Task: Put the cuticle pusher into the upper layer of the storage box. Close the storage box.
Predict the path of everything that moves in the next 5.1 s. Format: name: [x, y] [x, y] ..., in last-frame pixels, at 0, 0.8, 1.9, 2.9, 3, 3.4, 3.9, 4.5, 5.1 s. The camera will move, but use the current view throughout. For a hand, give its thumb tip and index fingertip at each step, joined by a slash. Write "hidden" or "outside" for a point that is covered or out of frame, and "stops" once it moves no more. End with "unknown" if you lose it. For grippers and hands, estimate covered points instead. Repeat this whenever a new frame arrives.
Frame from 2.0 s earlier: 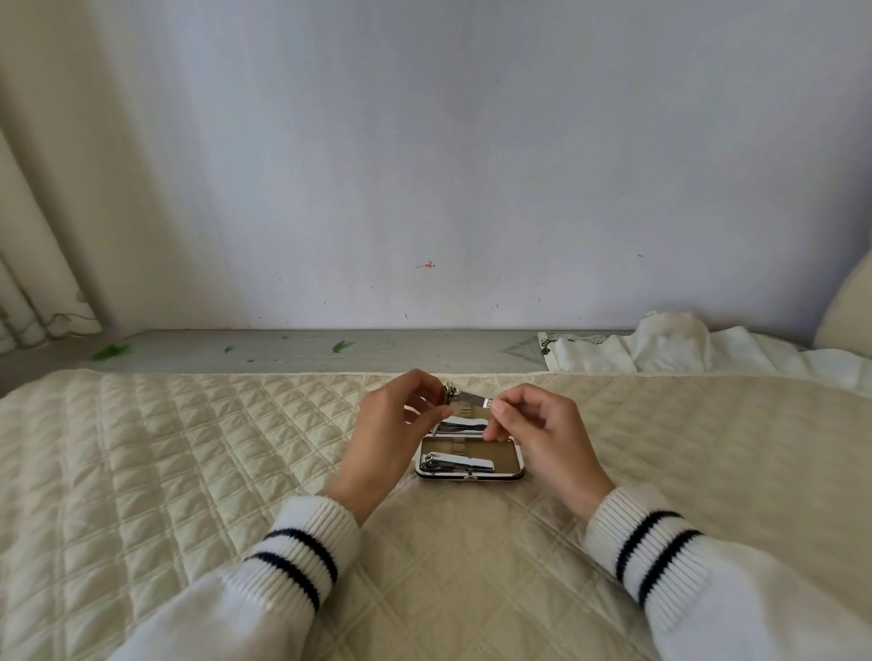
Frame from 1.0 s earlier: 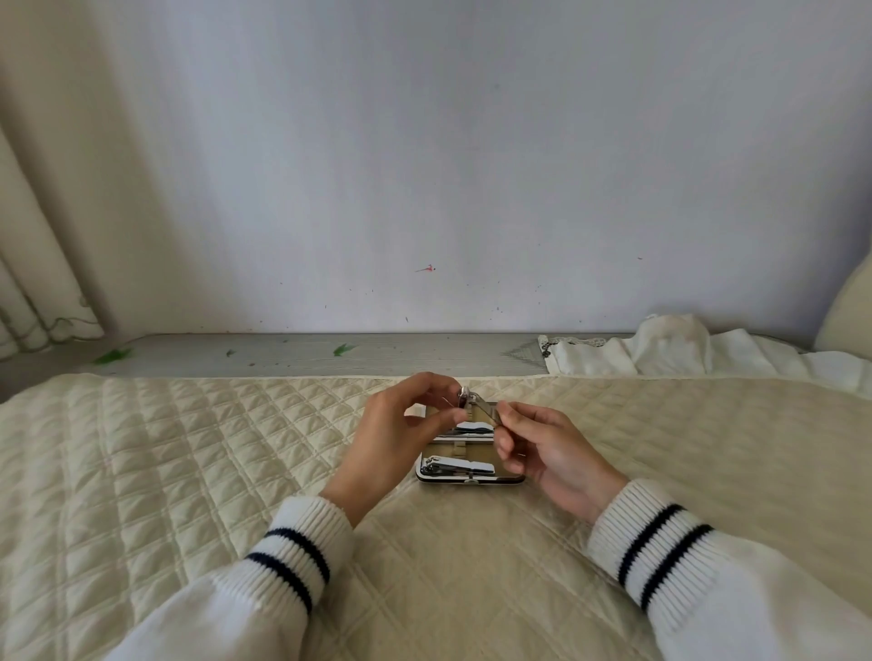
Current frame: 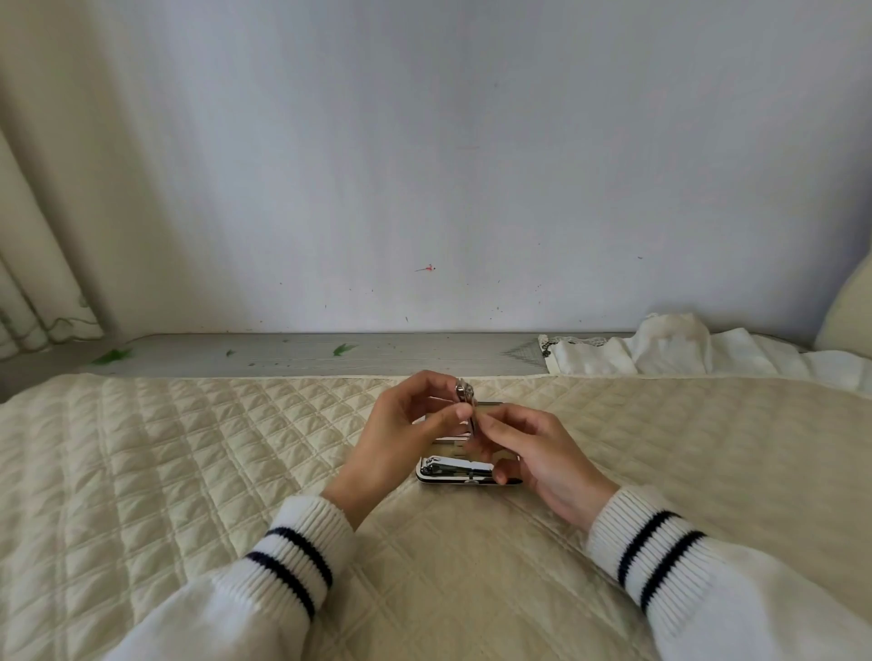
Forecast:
pale pink manicure case: [463, 450] [463, 450] [463, 450] [463, 450] [463, 450] [463, 450] [463, 450] [468, 441] [468, 428]
left hand: [471, 409]/[468, 396] [455, 404]/[457, 393] [443, 407]/[445, 403] [435, 407]/[441, 407] [437, 408]/[443, 406] [425, 406]/[435, 403] [418, 444]/[435, 438] [425, 452]/[437, 442] [422, 449]/[430, 432]
right hand: [475, 418]/[462, 424] [482, 413]/[485, 404] [478, 408]/[476, 400] [480, 409]/[472, 407] [481, 410]/[473, 407] [495, 405]/[486, 402] [517, 443]/[498, 446] [521, 461]/[508, 453] [512, 456]/[507, 434]

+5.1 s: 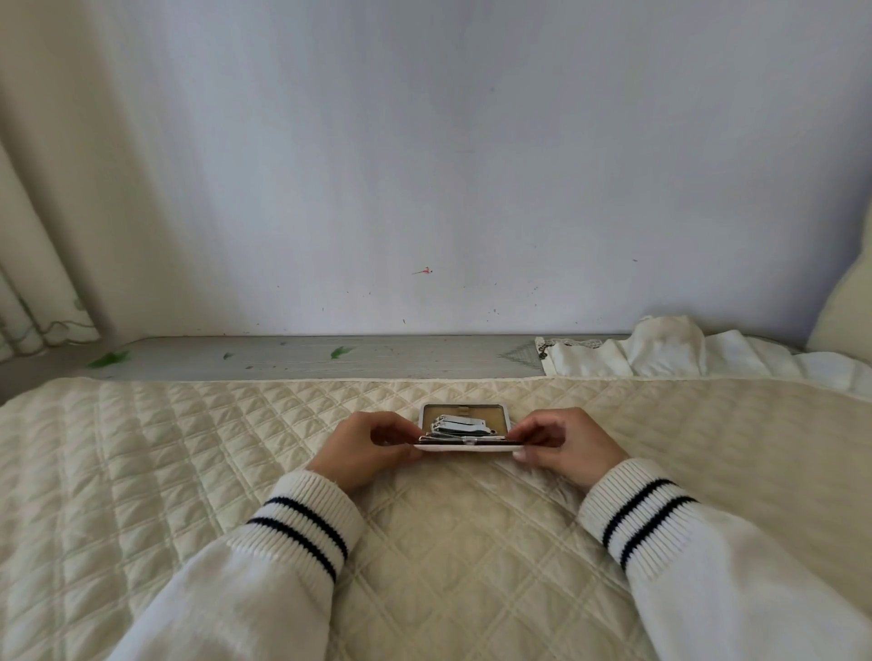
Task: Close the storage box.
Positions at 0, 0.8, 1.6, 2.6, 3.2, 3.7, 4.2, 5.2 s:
pale pink manicure case: [466, 431] [465, 413] [464, 418] [465, 417] [467, 422] stops
left hand: [420, 452]/[428, 435] [424, 418]/[418, 423] [426, 410]/[418, 417] [430, 424]/[423, 405] [429, 432]/[424, 406] [429, 434]/[423, 413] [434, 438]/[419, 424] [427, 436]/[419, 419]
right hand: [509, 458]/[504, 437] [505, 427]/[511, 428] [502, 418]/[506, 417] [498, 427]/[504, 415] [499, 436]/[506, 410] [500, 435]/[503, 414] stops

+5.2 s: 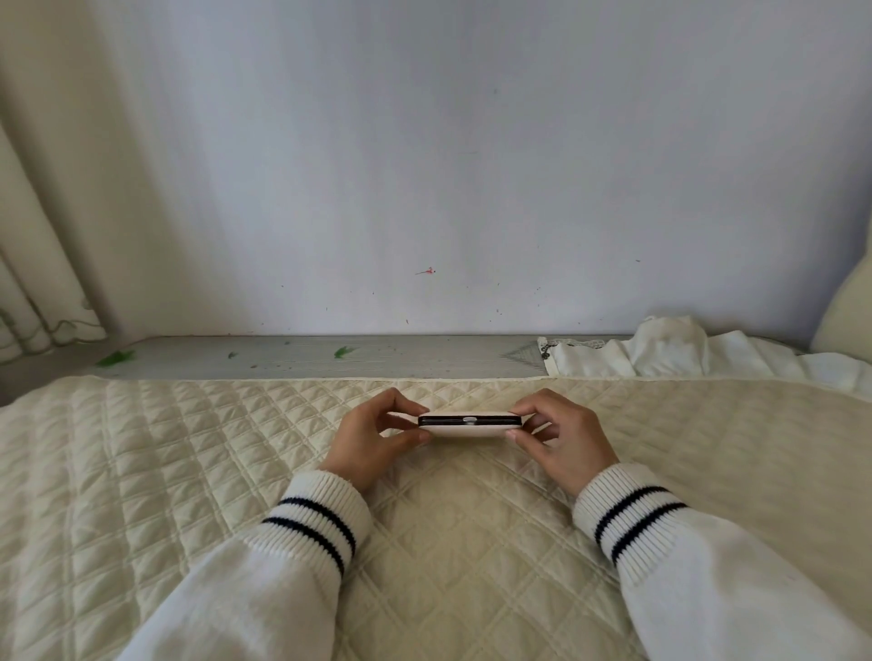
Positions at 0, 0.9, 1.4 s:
pale pink manicure case: [470, 425] [466, 443] [468, 444]
left hand: [430, 435]/[422, 417] [415, 441]/[424, 447] [430, 410]/[437, 419]
right hand: [507, 433]/[509, 418] [497, 452]/[511, 450] [487, 418]/[505, 437]

